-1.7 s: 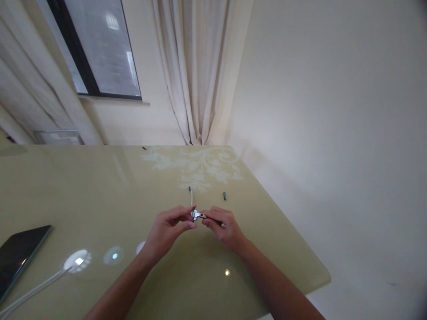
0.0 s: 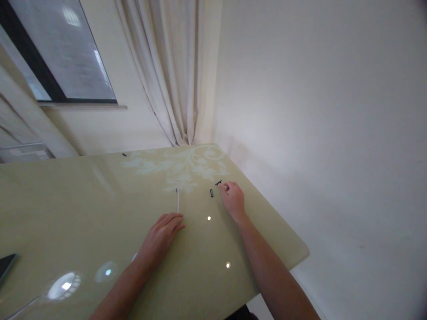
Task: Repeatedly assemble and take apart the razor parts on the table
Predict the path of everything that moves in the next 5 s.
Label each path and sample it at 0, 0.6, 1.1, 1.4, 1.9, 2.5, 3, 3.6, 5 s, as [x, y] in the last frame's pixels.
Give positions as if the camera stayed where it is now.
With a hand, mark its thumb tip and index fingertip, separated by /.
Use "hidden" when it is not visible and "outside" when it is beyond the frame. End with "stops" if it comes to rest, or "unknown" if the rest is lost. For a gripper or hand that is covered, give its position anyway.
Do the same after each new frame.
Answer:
white toothbrush with dark bristles: [179, 204] [190, 204] [231, 183] [229, 184] [197, 203] [189, 201] [191, 196] [189, 201] [191, 203]
razor blade cartridge: [211, 193] [211, 193] [211, 193] [208, 197] [187, 214] [181, 210] [176, 206] [175, 209] [178, 211]
left hand: [183, 224]/[186, 222] [186, 214]/[181, 220] [211, 197]/[210, 193] [206, 199]/[204, 194] [191, 218]/[185, 210] [187, 218]/[187, 205] [178, 214]/[175, 202] [177, 215]/[176, 205] [180, 214]/[178, 209]
right hand: [219, 184]/[221, 189] [192, 202]/[198, 213] [228, 178]/[219, 187] [221, 181]/[216, 189] [188, 211]/[189, 216] [180, 211]/[183, 216] [192, 195]/[188, 205] [192, 203]/[187, 202] [191, 203]/[190, 205]

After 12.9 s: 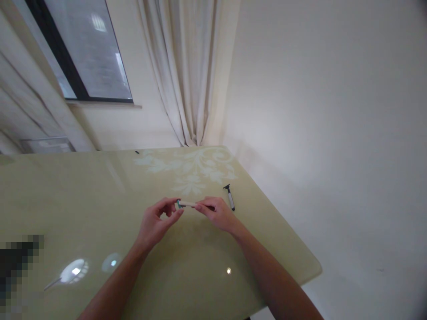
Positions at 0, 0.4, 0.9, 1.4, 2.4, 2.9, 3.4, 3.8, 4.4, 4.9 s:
white toothbrush with dark bristles: [195, 204] [195, 205] [194, 207] [197, 205] [197, 206] [198, 205] [239, 179] [244, 185] [244, 190] [244, 192]
razor blade cartridge: [179, 204] [182, 207] [181, 208] [179, 205] [180, 206] [185, 211] [197, 220] [218, 194] stops
left hand: [183, 209]/[181, 202] [183, 210]/[182, 202] [183, 211]/[182, 203] [181, 209]/[180, 202] [183, 212]/[182, 204] [186, 215]/[184, 213] [198, 227]/[198, 217] [220, 198]/[218, 191] stops
right hand: [194, 207]/[192, 212] [194, 207]/[193, 213] [194, 207]/[194, 213] [196, 207]/[194, 211] [196, 208]/[194, 213] [197, 207]/[196, 210] [239, 177]/[234, 180] [239, 184]/[237, 186] [243, 190]/[242, 193] [244, 191]/[242, 192]

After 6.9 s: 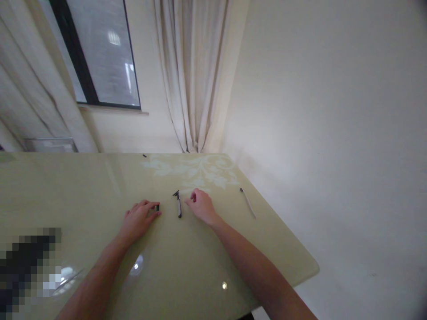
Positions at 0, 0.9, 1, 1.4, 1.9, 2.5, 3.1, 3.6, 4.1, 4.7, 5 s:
black and silver razor handle: [179, 204] [177, 203] [177, 203] [177, 205] [176, 206] [173, 207] [205, 205] [201, 220] [202, 217] [204, 211] [222, 189]
white toothbrush with dark bristles: [248, 203] [194, 195] [194, 194] [195, 194] [201, 200] [206, 198] stops
razor blade cartridge: [175, 193] [175, 193] [175, 193] [175, 193] [174, 194] [172, 193] [197, 194] [190, 217] [190, 215] [180, 204] [216, 202]
left hand: [157, 209]/[159, 205] [178, 216]/[179, 209] [178, 217]/[179, 210] [180, 219]/[181, 214] [180, 219]/[174, 219] [177, 213]/[170, 224] [192, 221]/[189, 227] [191, 225]/[191, 214] [189, 222]/[188, 211] [176, 210]/[175, 199] [211, 208]/[212, 201]
right hand: [187, 199]/[191, 199] [193, 202]/[190, 198] [193, 202]/[191, 198] [191, 204]/[191, 203] [194, 220]/[194, 208] [197, 214]/[196, 210] [205, 203]/[200, 208] [197, 218]/[199, 229] [197, 218]/[199, 229] [199, 212]/[200, 221] [222, 185]/[216, 194]

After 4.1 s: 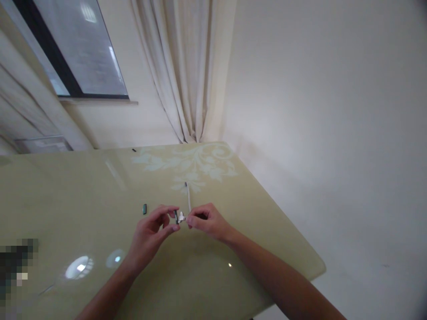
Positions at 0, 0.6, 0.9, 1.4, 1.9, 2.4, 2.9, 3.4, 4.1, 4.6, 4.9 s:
black and silver razor handle: [192, 217] [194, 210] [215, 183] [224, 181] [223, 192] [225, 189] [201, 202] [199, 206] [202, 224] [200, 215] [200, 216]
razor blade cartridge: [145, 209] [145, 209] [145, 209] [145, 209] [145, 209] [145, 209] [177, 206] [188, 212] [187, 220] [183, 209] [183, 209]
razor blade cartridge: [177, 217] [165, 206] [209, 198] [219, 198] [219, 198] [220, 190] stops
left hand: [178, 223]/[178, 210] [164, 210]/[163, 198] [206, 203]/[207, 195] [205, 197]/[202, 190] unknown
right hand: [186, 219]/[190, 229] [188, 212]/[191, 220] [214, 179]/[209, 189] [223, 175]/[218, 184] [212, 203]/[219, 193] [223, 196]/[220, 189] [191, 204]/[193, 209] [189, 213]/[190, 214] [194, 223]/[188, 217] [192, 216]/[192, 222] [190, 218]/[192, 227]

